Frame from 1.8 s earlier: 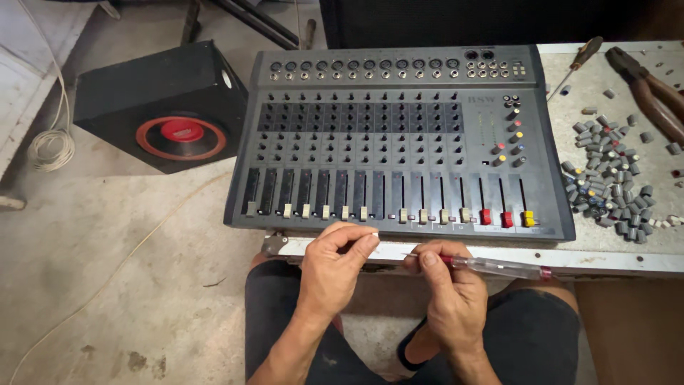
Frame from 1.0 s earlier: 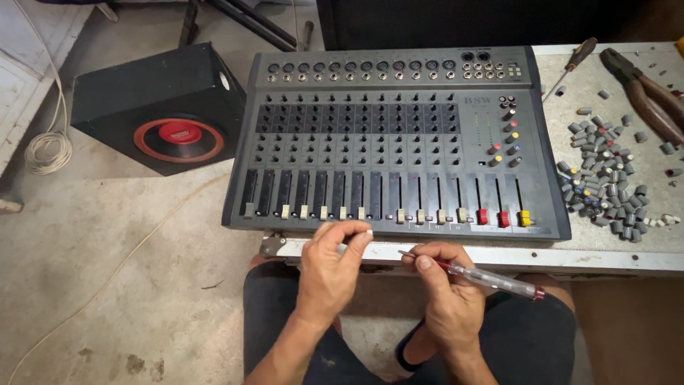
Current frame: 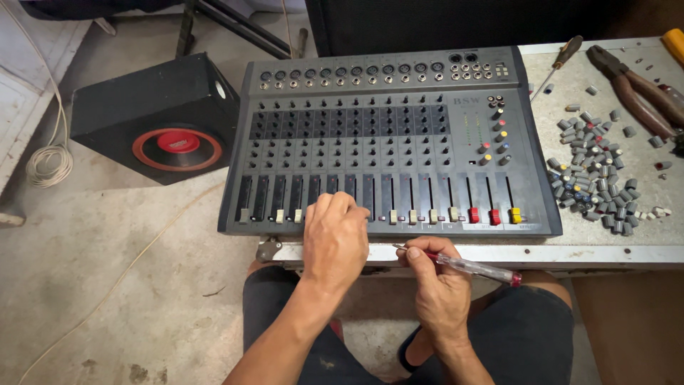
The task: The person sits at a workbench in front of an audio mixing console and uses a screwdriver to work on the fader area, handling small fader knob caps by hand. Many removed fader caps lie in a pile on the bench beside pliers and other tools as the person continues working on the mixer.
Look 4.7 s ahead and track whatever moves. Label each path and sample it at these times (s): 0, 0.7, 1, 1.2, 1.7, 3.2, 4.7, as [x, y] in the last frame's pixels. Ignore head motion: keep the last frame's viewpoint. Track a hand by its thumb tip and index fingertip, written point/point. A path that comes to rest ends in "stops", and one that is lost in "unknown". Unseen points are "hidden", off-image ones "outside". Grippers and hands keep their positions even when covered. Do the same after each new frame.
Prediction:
clear screwdriver with red ends: [464, 265] [464, 266] [449, 276] [427, 270] [415, 265] [486, 283] [663, 244]
left hand: [364, 220]/[367, 214] [362, 225]/[364, 212] [364, 242]/[361, 221] [366, 246]/[363, 217] [366, 242]/[361, 215] [410, 271]/[413, 248] [641, 285]/[662, 225]
right hand: [412, 251]/[411, 247] [413, 252]/[411, 247] [403, 247]/[402, 234] [388, 240]/[386, 223] [379, 234]/[376, 218] [447, 243]/[446, 226] outside

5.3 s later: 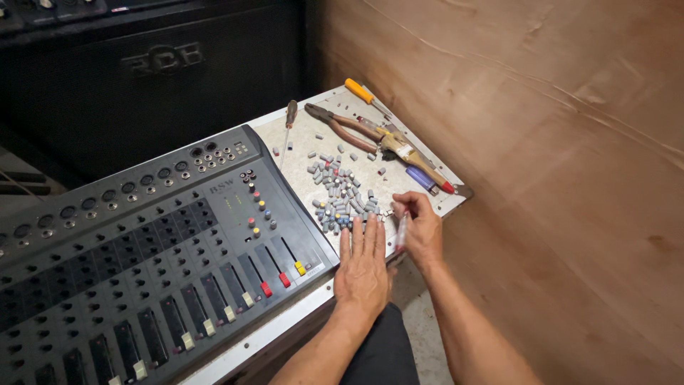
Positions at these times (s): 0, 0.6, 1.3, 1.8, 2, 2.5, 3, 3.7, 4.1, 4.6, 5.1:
clear screwdriver with red ends: [402, 231] [414, 193] [411, 229] [395, 246] [389, 259] [357, 325] outside outside outside [257, 372] [244, 377]
left hand: [395, 272]/[378, 222] [399, 275]/[379, 222] [395, 276]/[377, 223] [392, 282]/[374, 226] [382, 280]/[377, 231] [337, 346]/[333, 302] outside outside outside outside outside
right hand: [395, 204]/[398, 199] [397, 171]/[404, 170] [394, 216]/[402, 205] [387, 224]/[396, 218] [383, 232]/[391, 228] [349, 294]/[356, 287] outside outside outside [209, 379]/[207, 366] [205, 384]/[199, 377]

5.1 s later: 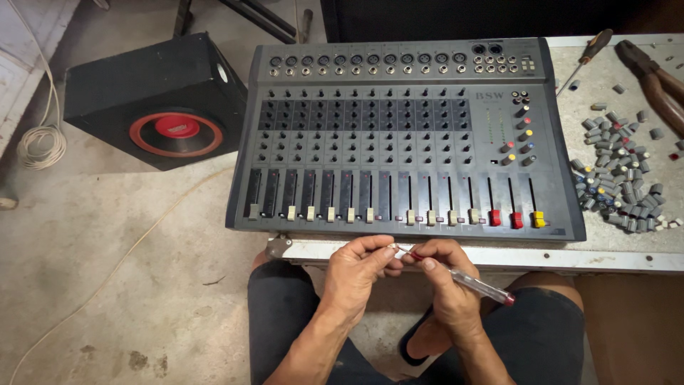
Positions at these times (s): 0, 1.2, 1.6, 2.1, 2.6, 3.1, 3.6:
right hand: [427, 261]/[421, 251] [422, 263]/[417, 255] [418, 267]/[414, 258] stops

